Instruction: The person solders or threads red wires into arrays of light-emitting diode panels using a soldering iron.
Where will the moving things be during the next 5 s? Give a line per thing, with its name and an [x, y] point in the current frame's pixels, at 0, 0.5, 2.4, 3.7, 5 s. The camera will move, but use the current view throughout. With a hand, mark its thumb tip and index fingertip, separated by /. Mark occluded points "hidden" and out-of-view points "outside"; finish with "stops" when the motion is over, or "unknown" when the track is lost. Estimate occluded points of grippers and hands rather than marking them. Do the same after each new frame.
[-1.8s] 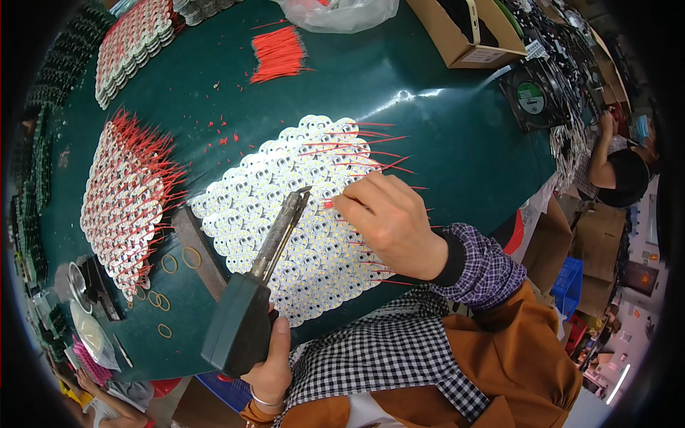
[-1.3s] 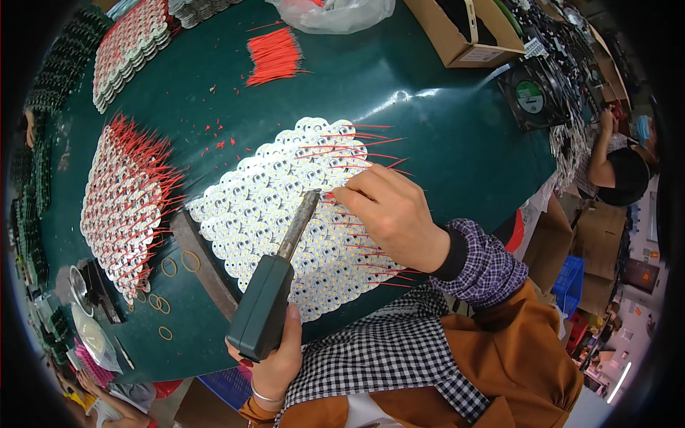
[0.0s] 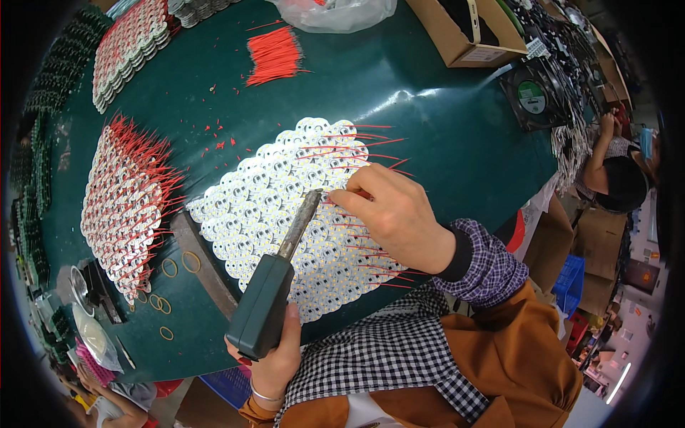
dark green soldering gun: [271, 278] [277, 277] [260, 268] [179, 277] [223, 277]
small bunch of red wires: [330, 197] [328, 198] [313, 183] stops
left hand: [292, 312]/[271, 292] [294, 306]/[281, 295] [286, 297]/[275, 291] [211, 327]/[208, 292] [264, 307]/[235, 282]
right hand: [356, 209]/[340, 197] [352, 209]/[337, 195] [337, 192]/[325, 183] [338, 195]/[330, 185] [337, 196]/[323, 184]

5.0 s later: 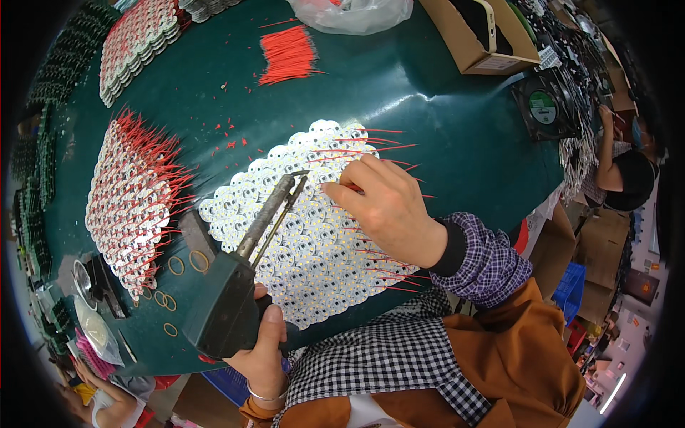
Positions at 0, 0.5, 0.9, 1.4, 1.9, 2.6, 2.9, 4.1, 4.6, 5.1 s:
dark green soldering gun: [231, 278] [258, 263] [271, 258] [247, 273] [214, 272] [250, 246] [251, 246] [249, 259] [236, 270] [256, 272]
small bunch of red wires: [325, 187] [327, 176] [327, 177] [328, 175] [300, 167] [295, 166] [296, 165] [292, 172] [295, 171] [306, 185]
left hand: [272, 309]/[244, 283] [286, 294]/[265, 280] [293, 290]/[280, 284] [281, 302]/[262, 288] [251, 304]/[216, 281] [273, 279]/[261, 275] [275, 280]/[264, 276] [276, 293]/[262, 286] [264, 299]/[248, 289] [276, 304]/[255, 287]
right hand: [348, 200]/[334, 188] [351, 188]/[338, 175] [351, 187]/[339, 175] [351, 188]/[339, 176] [334, 183]/[320, 172] [323, 174]/[308, 166] [324, 175]/[311, 167] [317, 183]/[308, 175] [317, 182]/[308, 174] [332, 196]/[323, 189]

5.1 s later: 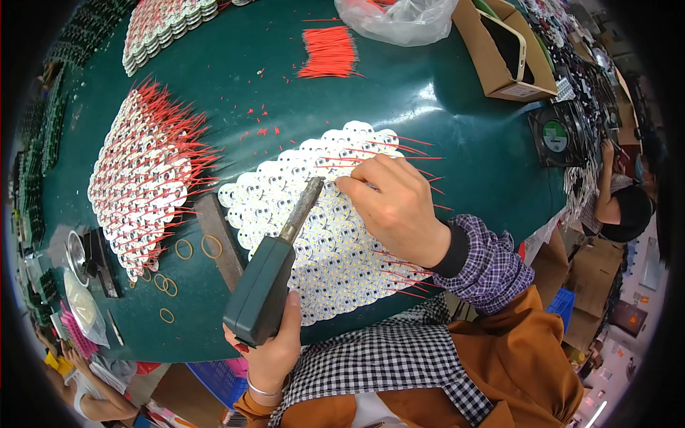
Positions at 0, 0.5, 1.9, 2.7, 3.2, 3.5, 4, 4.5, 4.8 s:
dark green soldering gun: [271, 263] [276, 262] [177, 264] [172, 290] [193, 317] [224, 333] [284, 350] [298, 350] [301, 348]
small bunch of red wires: hidden hidden [317, 63] [310, 70] [325, 139] [370, 276] [372, 297] stops
left hand: [288, 298]/[269, 278] [299, 297]/[282, 286] [213, 308]/[204, 275] [212, 326]/[202, 296] [224, 351]/[216, 321] [247, 365]/[243, 336] [303, 368]/[286, 351] [311, 369]/[298, 355] [312, 369]/[299, 353]
right hand: [359, 196]/[352, 188] [359, 196]/[355, 189] [327, 78]/[326, 74] [313, 121]/[319, 118] [347, 148]/[344, 147] [389, 282]/[381, 279] [394, 307]/[387, 296] stops

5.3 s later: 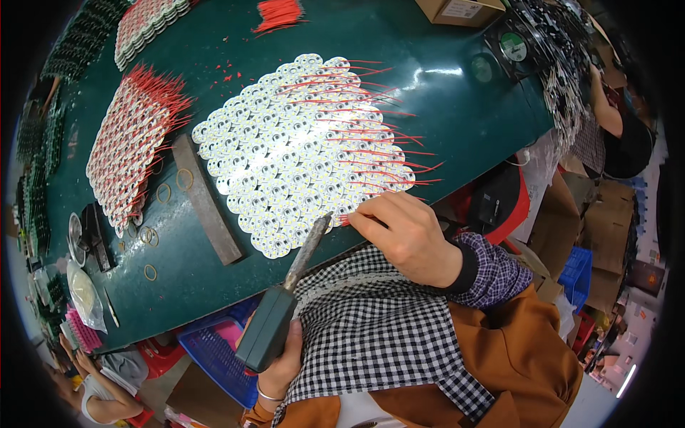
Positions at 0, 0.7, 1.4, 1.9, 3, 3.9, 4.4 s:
dark green soldering gun: [276, 306] [284, 294] [273, 304] [271, 291] [280, 285] [278, 287] [275, 293]
small bunch of red wires: [346, 219] [351, 212] [350, 213] [333, 200] stops
left hand: [290, 324]/[278, 310] [300, 315]/[288, 301] [284, 320]/[274, 302] [287, 313]/[274, 295] [296, 308]/[285, 295] [291, 309]/[281, 293] [289, 311]/[279, 299]
right hand: [368, 232]/[360, 218] [375, 225]/[366, 210] [375, 224]/[363, 208] [357, 212]/[347, 198] stops

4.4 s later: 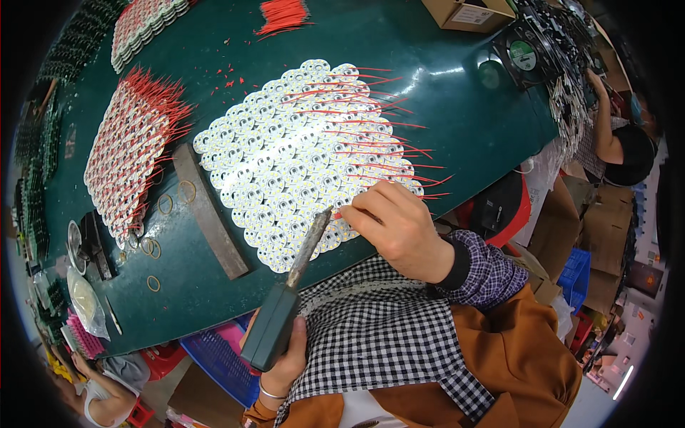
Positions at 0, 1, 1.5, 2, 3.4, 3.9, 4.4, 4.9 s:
dark green soldering gun: [280, 303] [287, 287] [268, 300] [277, 285] [279, 285] [266, 291] [273, 284] [269, 283]
small bunch of red wires: [338, 215] [345, 205] [346, 206] [331, 195] [328, 193] [329, 192] [333, 187] [334, 188]
left hand: [295, 321]/[285, 309] [301, 311]/[289, 298] [288, 317]/[276, 300] [290, 307]/[277, 287] [294, 307]/[283, 295] [287, 311]/[272, 291] [287, 306]/[275, 283] [289, 306]/[275, 282]
right hand: [359, 226]/[351, 211] [368, 219]/[361, 202] [371, 220]/[358, 200] [355, 204]/[341, 190] [346, 207]/[337, 191] [354, 206]/[342, 190] [356, 197]/[345, 183] [352, 188]/[348, 181]

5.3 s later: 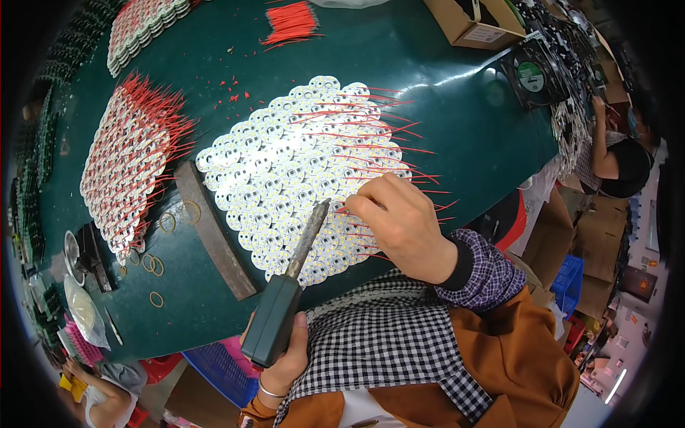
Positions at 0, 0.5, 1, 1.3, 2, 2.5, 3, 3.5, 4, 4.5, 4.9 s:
dark green soldering gun: [281, 296] [287, 289] [266, 303] [268, 291] [275, 285] [267, 288] [277, 275] [261, 288] [265, 281] [266, 268] [269, 263]
small bunch of red wires: [344, 210] [341, 207] [337, 204] [326, 191] [326, 192] [330, 188] [331, 182] [330, 182] [330, 183] [318, 171] [318, 171]
left hand: [293, 319]/[282, 299] [300, 315]/[289, 297] [286, 322]/[269, 302] [288, 314]/[270, 294] [292, 310]/[281, 294] [288, 313]/[270, 291] [294, 306]/[284, 287] [284, 311]/[267, 294] [285, 308]/[267, 285] [286, 300]/[271, 280] [289, 294]/[275, 279]

